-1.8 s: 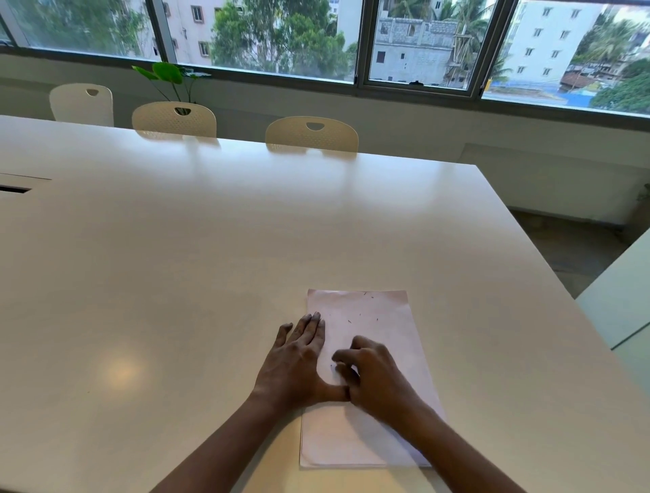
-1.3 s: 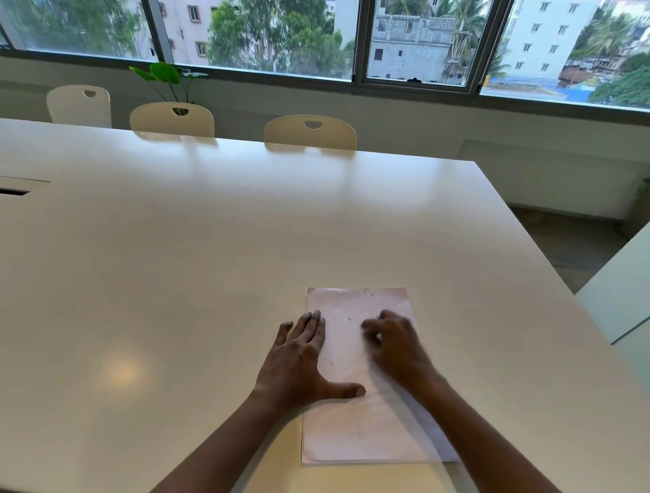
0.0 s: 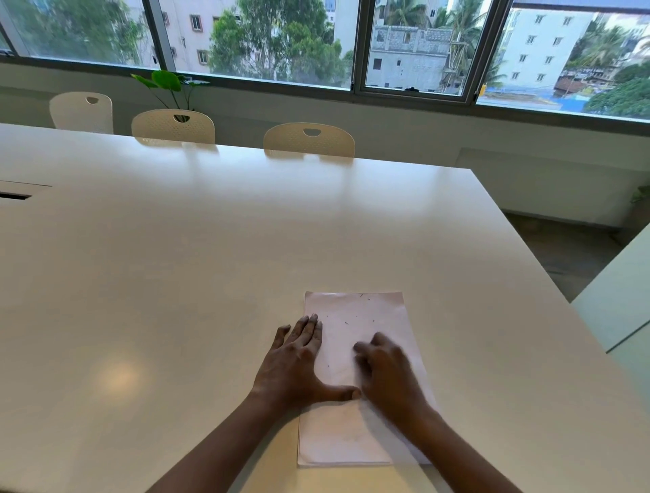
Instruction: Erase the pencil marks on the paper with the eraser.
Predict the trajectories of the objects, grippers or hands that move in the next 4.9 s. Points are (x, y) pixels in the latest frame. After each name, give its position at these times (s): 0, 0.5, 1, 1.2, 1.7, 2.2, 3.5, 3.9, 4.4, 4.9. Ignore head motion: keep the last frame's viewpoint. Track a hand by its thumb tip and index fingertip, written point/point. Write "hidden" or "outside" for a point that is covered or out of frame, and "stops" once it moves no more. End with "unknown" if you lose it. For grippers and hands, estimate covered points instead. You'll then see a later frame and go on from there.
small white eraser: (357, 356) (362, 355) (366, 344) (344, 360) (339, 355) (358, 348) (369, 350) (382, 346) (351, 373) (346, 380)
left hand: (357, 389)/(315, 314) (357, 392)/(315, 315) (357, 391)/(315, 315) (356, 390)/(316, 315) (352, 387)/(316, 315) (358, 392)/(315, 315) (356, 409)/(311, 325) stops
right hand: (363, 358)/(357, 365) (366, 355)/(358, 358) (371, 341)/(362, 347) (347, 357)/(339, 358) (341, 352)/(334, 354) (364, 344)/(356, 347) (373, 347)/(368, 356) (386, 345)/(380, 350) (354, 374)/(344, 375) (351, 382)/(342, 382)

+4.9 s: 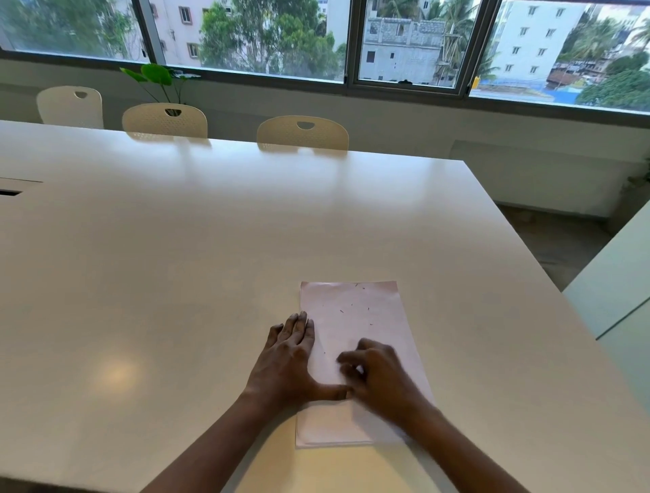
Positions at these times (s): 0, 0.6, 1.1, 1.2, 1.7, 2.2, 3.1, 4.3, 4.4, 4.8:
small white eraser: (341, 365) (366, 337) (313, 358) (337, 336) (343, 347) (343, 349) (353, 351) (347, 361) (376, 338) (379, 340)
left hand: (352, 389)/(306, 314) (352, 392)/(306, 314) (344, 386)/(307, 314) (351, 391)/(306, 314) (351, 391)/(306, 314) (355, 403)/(314, 319) (358, 411)/(314, 323) stops
right hand: (346, 366)/(337, 367) (371, 337)/(363, 341) (318, 359)/(311, 360) (339, 334)/(333, 336) (346, 344)/(340, 345) (346, 349)/(339, 342) (357, 351)/(349, 349) (350, 360)/(344, 364) (380, 339)/(374, 341) (383, 339)/(378, 340)

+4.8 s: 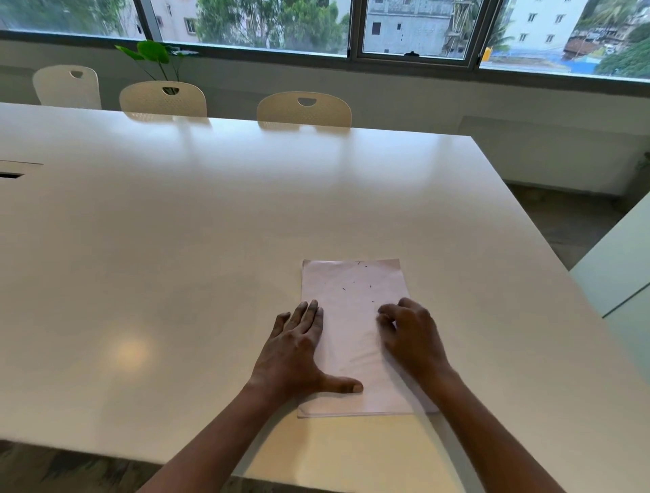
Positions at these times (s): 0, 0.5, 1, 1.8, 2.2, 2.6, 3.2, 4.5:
small white eraser: (380, 316) (362, 333) (343, 354) (382, 328) (395, 309) (388, 314) (386, 311) (387, 316)
left hand: (360, 386)/(316, 300) (358, 384)/(316, 301) (357, 382)/(317, 302) (360, 392)/(324, 311) stops
right hand: (385, 315)/(379, 317) (365, 334)/(358, 334) (347, 355)/(341, 356) (384, 331)/(380, 326) (396, 310)/(390, 308) (389, 314)/(378, 303) (383, 313)/(375, 306) (387, 320)/(380, 309)

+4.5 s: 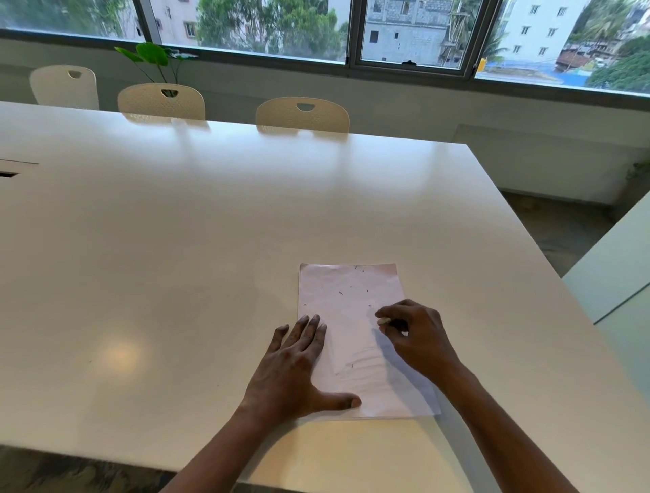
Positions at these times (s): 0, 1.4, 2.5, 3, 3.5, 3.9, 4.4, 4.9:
small white eraser: (383, 320) (324, 370) (346, 358) (340, 368) (381, 329) (391, 328) (377, 336) (379, 335)
left hand: (358, 399)/(321, 314) (349, 395)/(321, 316) (356, 400)/(321, 315) (356, 399)/(320, 315) (358, 402)/(320, 315) (358, 402)/(320, 314) (358, 401)/(320, 315) (368, 418)/(335, 319)
right hand: (383, 324)/(377, 314) (327, 371)/(329, 385) (349, 355)/(350, 369) (344, 369)/(348, 383) (385, 331)/(384, 341) (394, 330)/(393, 339) (381, 337)/(376, 343) (381, 337)/(377, 340)

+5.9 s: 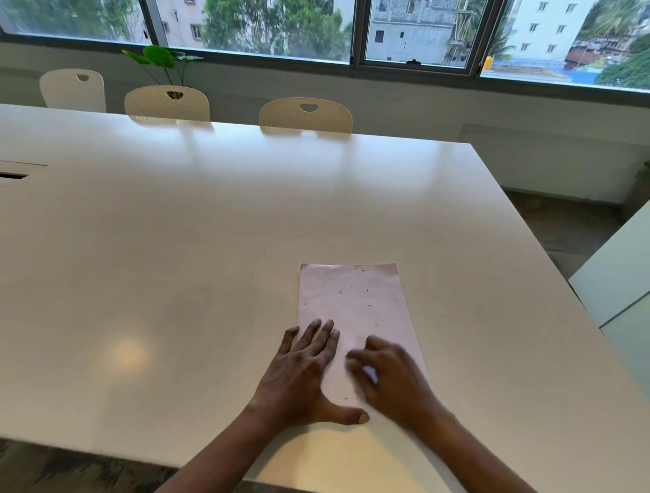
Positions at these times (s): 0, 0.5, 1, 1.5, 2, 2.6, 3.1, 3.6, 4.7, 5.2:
small white eraser: (349, 360) (380, 338) (350, 363) (349, 367) (392, 334) (345, 381) (394, 341) (378, 356) (380, 366) (388, 361)
right hand: (350, 362)/(346, 367) (381, 340)/(378, 344) (351, 363)/(348, 370) (350, 370)/(346, 374) (393, 335)/(393, 341) (348, 384)/(348, 391) (395, 343)/(392, 347) (379, 359)/(379, 366) (382, 372)/(383, 377) (390, 367)/(391, 371)

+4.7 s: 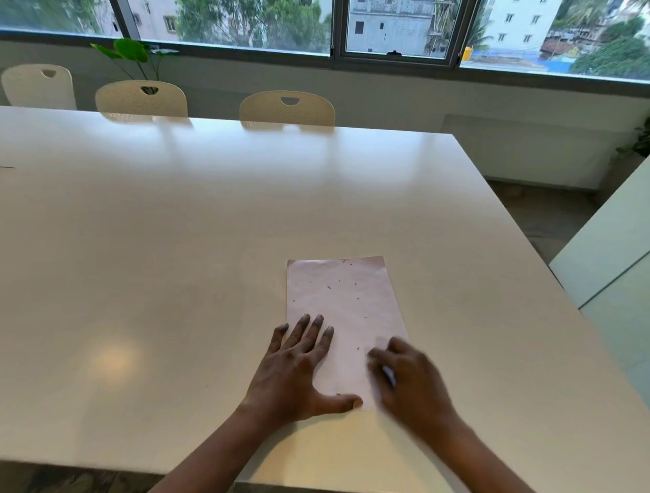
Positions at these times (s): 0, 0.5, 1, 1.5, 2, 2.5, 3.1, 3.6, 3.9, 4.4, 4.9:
small white eraser: (371, 359) (379, 353) (385, 355) (382, 367) (387, 364) (350, 376) (366, 349) (351, 337) (349, 333) (365, 284) (370, 277)
right hand: (373, 364)/(374, 369) (380, 359)/(382, 363) (385, 364)/(386, 367) (382, 377)/(383, 378) (387, 374)/(389, 377) (354, 380)/(353, 383) (369, 355)/(369, 360) (353, 339)/(349, 343) (352, 334)/(352, 340) (370, 286)/(368, 295) (373, 278)/(368, 282)

